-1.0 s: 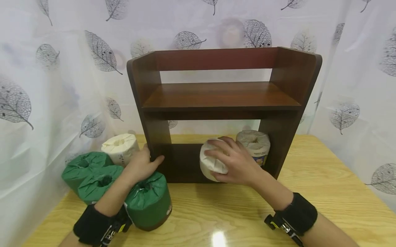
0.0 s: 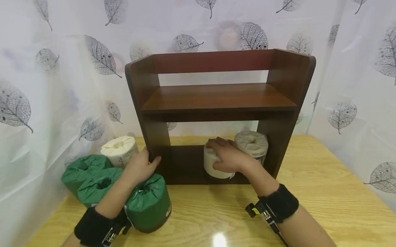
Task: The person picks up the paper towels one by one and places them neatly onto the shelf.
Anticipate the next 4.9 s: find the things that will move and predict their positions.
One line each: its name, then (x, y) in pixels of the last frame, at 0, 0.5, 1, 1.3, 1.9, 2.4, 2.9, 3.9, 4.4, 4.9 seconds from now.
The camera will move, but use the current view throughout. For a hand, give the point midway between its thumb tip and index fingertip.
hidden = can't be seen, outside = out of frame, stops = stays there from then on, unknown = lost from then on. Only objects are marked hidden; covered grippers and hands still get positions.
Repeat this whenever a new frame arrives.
white-wrapped paper roll: (218, 161) (217, 159) (216, 156) (215, 153) (214, 150) stops
right hand: (210, 155) (210, 154) (209, 150) (211, 149) (210, 149) (208, 147) (210, 148) (218, 143) (209, 144) (212, 146)

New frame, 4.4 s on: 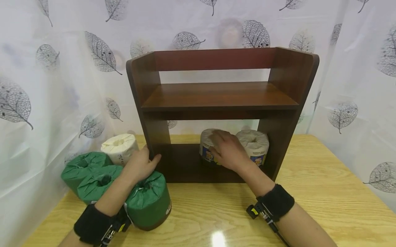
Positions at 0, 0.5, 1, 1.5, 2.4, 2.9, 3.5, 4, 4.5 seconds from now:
white-wrapped paper roll: (121, 150) (121, 150) (121, 150) (121, 150) (124, 151) (129, 155) (131, 156) (132, 152) (132, 151)
left hand: (156, 151) (157, 151) (156, 151) (137, 146) (130, 151) (132, 155) (131, 153) (131, 149) (131, 147)
right hand: (210, 143) (213, 145) (218, 145) (220, 145) (220, 144) (220, 144) (222, 146) (217, 140) (244, 118)

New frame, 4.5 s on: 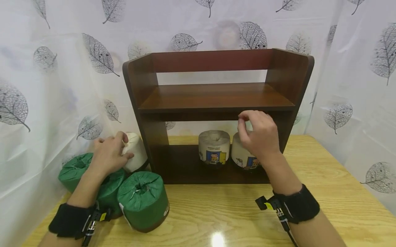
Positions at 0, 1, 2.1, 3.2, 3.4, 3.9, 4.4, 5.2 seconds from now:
white-wrapped paper roll: (130, 152) (124, 142) (110, 138) (166, 150) (169, 149) (173, 155) (173, 159) (175, 160)
left hand: (129, 149) (123, 142) (109, 141) (163, 163) (166, 162) (170, 162) (172, 164) (170, 161)
right hand: (241, 119) (306, 95) (289, 106) stops

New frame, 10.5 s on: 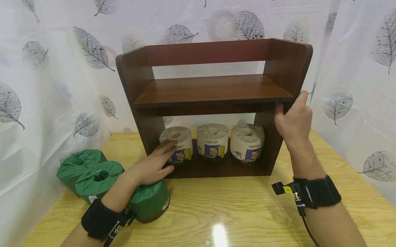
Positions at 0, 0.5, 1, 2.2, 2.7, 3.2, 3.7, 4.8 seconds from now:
green-wrapped paper roll: (147, 196) (147, 196) (147, 196) (146, 194) (146, 194) (155, 188) (160, 174) (160, 147)
left hand: (176, 157) (174, 158) (173, 156) (157, 185) (157, 183) (162, 179) (160, 171) (157, 152)

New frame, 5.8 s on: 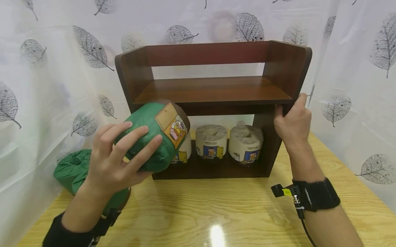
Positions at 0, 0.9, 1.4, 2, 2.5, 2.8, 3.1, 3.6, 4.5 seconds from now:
green-wrapped paper roll: (155, 137) (157, 126) (156, 113) (162, 101) (164, 83) (167, 79) (167, 78) (166, 73) (164, 69)
left hand: (157, 149) (160, 141) (163, 126) (175, 101) (175, 83) (175, 70) (175, 65) (172, 62) (167, 63)

